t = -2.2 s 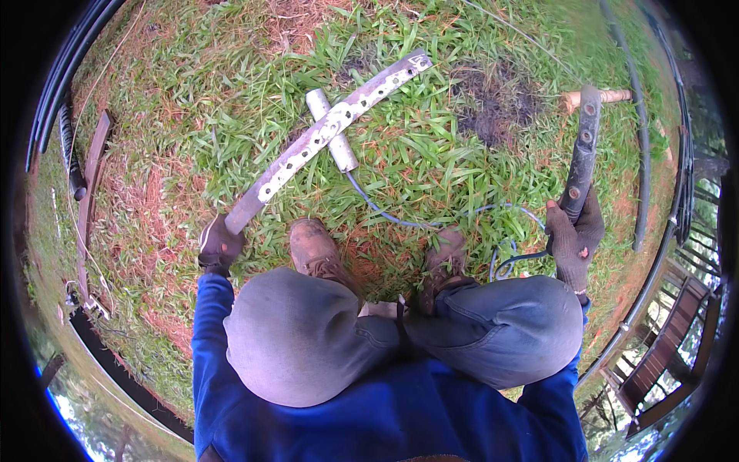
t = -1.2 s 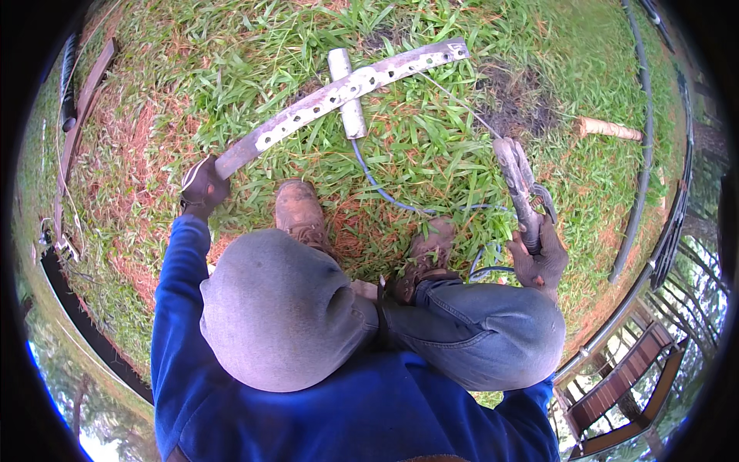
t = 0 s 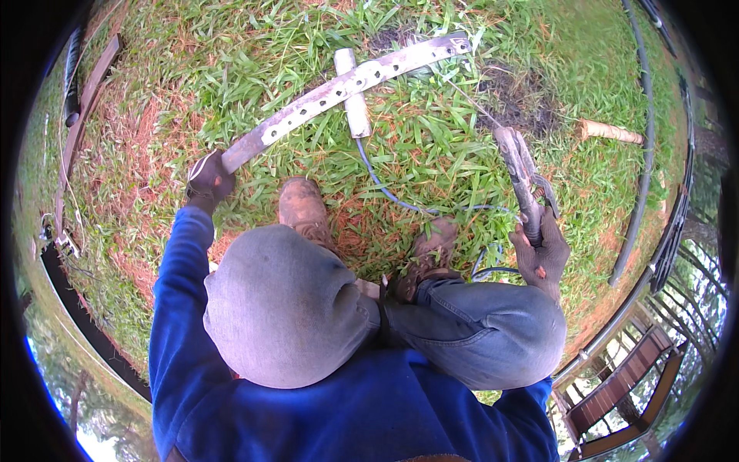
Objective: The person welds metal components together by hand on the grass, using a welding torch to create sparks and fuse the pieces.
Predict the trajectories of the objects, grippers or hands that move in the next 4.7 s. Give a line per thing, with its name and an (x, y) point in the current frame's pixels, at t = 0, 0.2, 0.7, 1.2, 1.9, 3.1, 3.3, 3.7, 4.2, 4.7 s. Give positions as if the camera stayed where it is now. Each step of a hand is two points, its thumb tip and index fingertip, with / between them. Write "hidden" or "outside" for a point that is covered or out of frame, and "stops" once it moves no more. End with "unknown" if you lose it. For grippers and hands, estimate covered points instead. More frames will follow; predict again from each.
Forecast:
welding electrode holder with rod: (521, 184) (529, 187) (520, 183) (519, 180) (518, 177) (515, 172) (515, 172) (514, 171) (513, 168) (511, 166)
right hand: (518, 231)/(534, 210) (518, 233)/(540, 209) (517, 229)/(537, 206) (515, 228)/(536, 202) (515, 223)/(533, 203) (513, 220)/(534, 197) (512, 220)/(534, 197) (514, 219)/(530, 196) (513, 216)/(528, 197) (508, 213)/(526, 192)

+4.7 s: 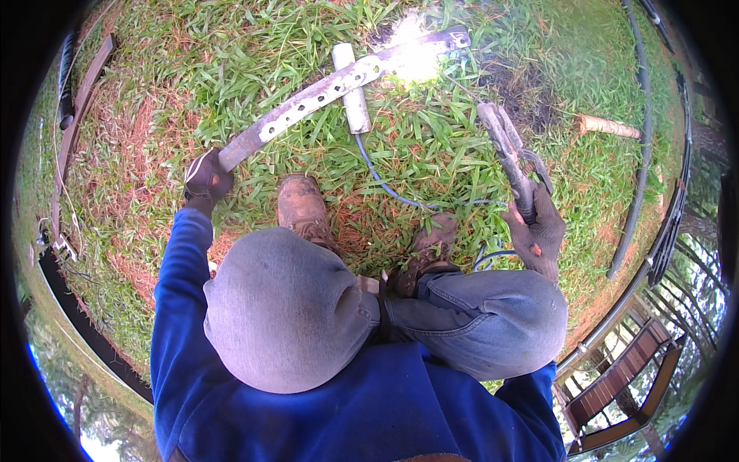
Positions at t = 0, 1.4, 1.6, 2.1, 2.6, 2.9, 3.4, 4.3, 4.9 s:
perforated metal bar: (337, 83) (356, 86) (355, 85) (359, 77) (360, 73) (359, 73) (364, 82) (372, 78) (365, 80)
welding electrode holder with rod: (510, 161) (582, 183) (580, 182) (570, 179) (563, 176) (565, 176) (584, 193) (591, 199) (522, 174)
left hand: (226, 169)/(223, 158) (237, 169)/(233, 155) (239, 166)/(235, 155) (238, 147)/(237, 139) (241, 149)/(238, 135) (239, 148)/(237, 138) (234, 156)/(230, 148) (241, 150)/(236, 140) (253, 141)/(242, 131)
right hand: (508, 208)/(526, 187) (538, 220)/(566, 200) (538, 221)/(562, 202) (529, 225)/(545, 206) (529, 223)/(547, 204) (529, 223)/(546, 203) (539, 224)/(556, 211) (543, 227)/(555, 219) (513, 228)/(538, 197)

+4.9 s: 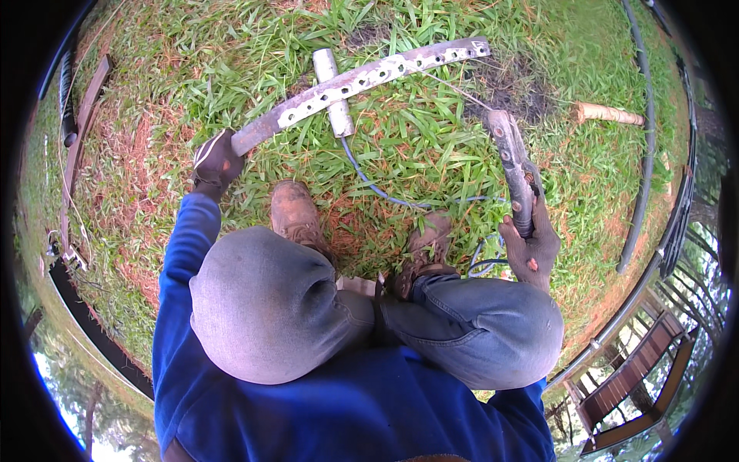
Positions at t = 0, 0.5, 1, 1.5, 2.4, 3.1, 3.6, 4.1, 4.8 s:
welding electrode holder with rod: (515, 167) (508, 165) (507, 165) (499, 167) (508, 155) (497, 149) (525, 159) (518, 159) (516, 159)
right hand: (508, 224)/(533, 190) (503, 221)/(528, 188) (503, 222)/(527, 188) (504, 218)/(521, 190) (519, 209)/(539, 175) (507, 202)/(521, 173) (517, 220)/(542, 184) (515, 218)/(534, 186) (516, 217)/(534, 184)

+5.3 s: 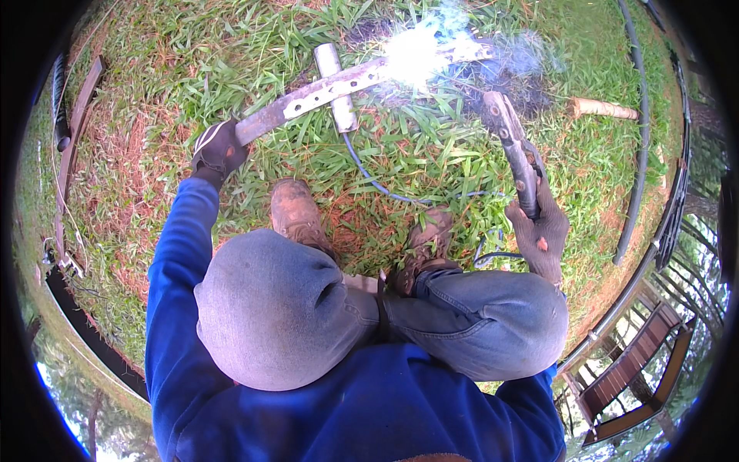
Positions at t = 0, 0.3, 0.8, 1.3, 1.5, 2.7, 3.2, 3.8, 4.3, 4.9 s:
welding electrode holder with rod: (515, 150) (514, 151) (512, 145) (547, 156) (538, 154) (506, 157) (505, 157) (502, 154) (501, 153) (496, 150)
right hand: (516, 207)/(532, 176) (514, 206)/(529, 176) (512, 207)/(531, 175) (527, 209)/(556, 180) (522, 209)/(549, 180) (510, 208)/(526, 181) (510, 207)/(527, 183) (509, 203)/(522, 179) stops

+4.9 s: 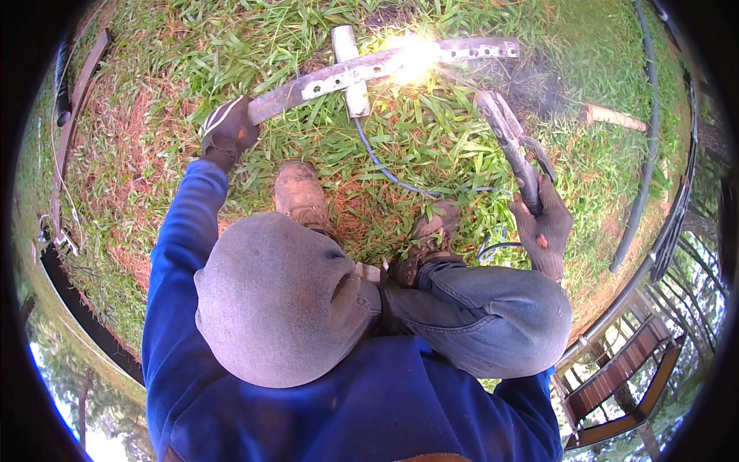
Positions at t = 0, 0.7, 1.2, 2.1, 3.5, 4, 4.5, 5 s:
perforated metal bar: (376, 65) (377, 64) (377, 65) (377, 64) (376, 64) (387, 47) (379, 63) (379, 66)
welding electrode holder with rod: (512, 148) (512, 146) (509, 144) (507, 142) (505, 137) (584, 158) (556, 147) (521, 147)
right hand: (518, 199)/(533, 180) (518, 197)/(532, 179) (513, 196)/(533, 172) (512, 196)/(531, 167) (511, 187)/(527, 164) (544, 200)/(578, 180) (530, 197)/(557, 176) (518, 203)/(542, 177)

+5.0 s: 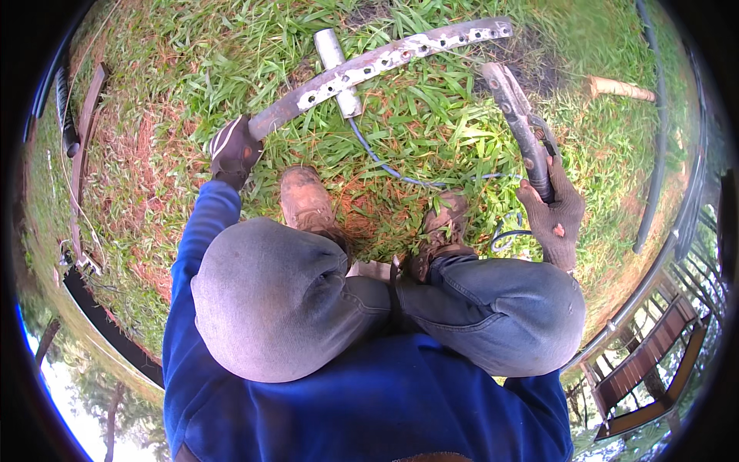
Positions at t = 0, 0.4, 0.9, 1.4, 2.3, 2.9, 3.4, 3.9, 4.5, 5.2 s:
perforated metal bar: (371, 64) (371, 63) (368, 65) (372, 63) (359, 66) (367, 48) (340, 22) (356, 42) (385, 63) (384, 66)
welding electrode holder with rod: (521, 127) (508, 125) (501, 122) (509, 125) (499, 118) (585, 135) (615, 174) (611, 156) (507, 130) (504, 129)
left hand: (255, 137)/(247, 124) (254, 135)/(247, 122) (246, 124)/(247, 127) (255, 137)/(248, 128) (252, 142)/(245, 130) (250, 148)/(240, 140) (232, 167)/(225, 162) (237, 167)/(229, 158) (264, 129)/(263, 122) (266, 132)/(264, 122)
right hand: (524, 187)/(547, 156) (513, 184)/(530, 154) (510, 180)/(526, 150) (523, 175)/(544, 144) (502, 178)/(520, 145) (548, 178)/(573, 159) (584, 187)/(586, 186) (571, 187)/(587, 176) (514, 182)/(535, 152) (510, 184)/(535, 151)

